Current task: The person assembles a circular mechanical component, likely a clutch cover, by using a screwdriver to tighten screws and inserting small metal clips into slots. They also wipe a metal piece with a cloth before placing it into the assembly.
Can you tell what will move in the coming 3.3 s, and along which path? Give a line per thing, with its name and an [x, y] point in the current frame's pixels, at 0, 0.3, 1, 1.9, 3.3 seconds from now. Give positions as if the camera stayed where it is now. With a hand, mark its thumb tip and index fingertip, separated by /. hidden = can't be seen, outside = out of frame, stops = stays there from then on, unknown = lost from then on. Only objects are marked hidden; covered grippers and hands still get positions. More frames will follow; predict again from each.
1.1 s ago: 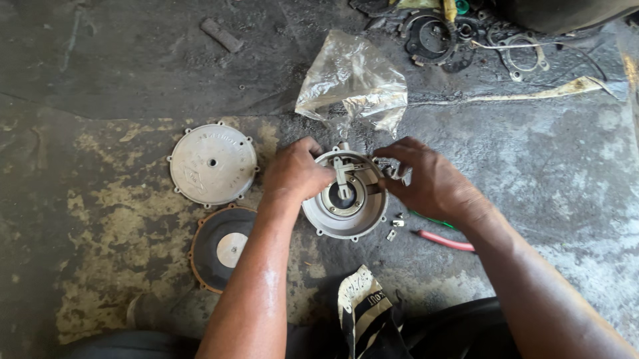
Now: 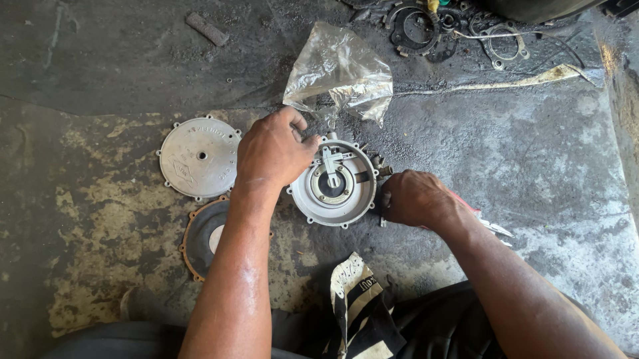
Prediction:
small metal clip: hidden hidden [394, 130] [377, 118] [353, 126]
left hand: [316, 142]/[300, 130] [339, 130]/[337, 128] [389, 134]/[393, 119] [374, 126]/[371, 109] [350, 128]/[348, 119]
right hand: [374, 210]/[386, 207] [396, 193]/[391, 191] [407, 130]/[392, 126] [386, 120]/[378, 119] [356, 144]/[357, 122]

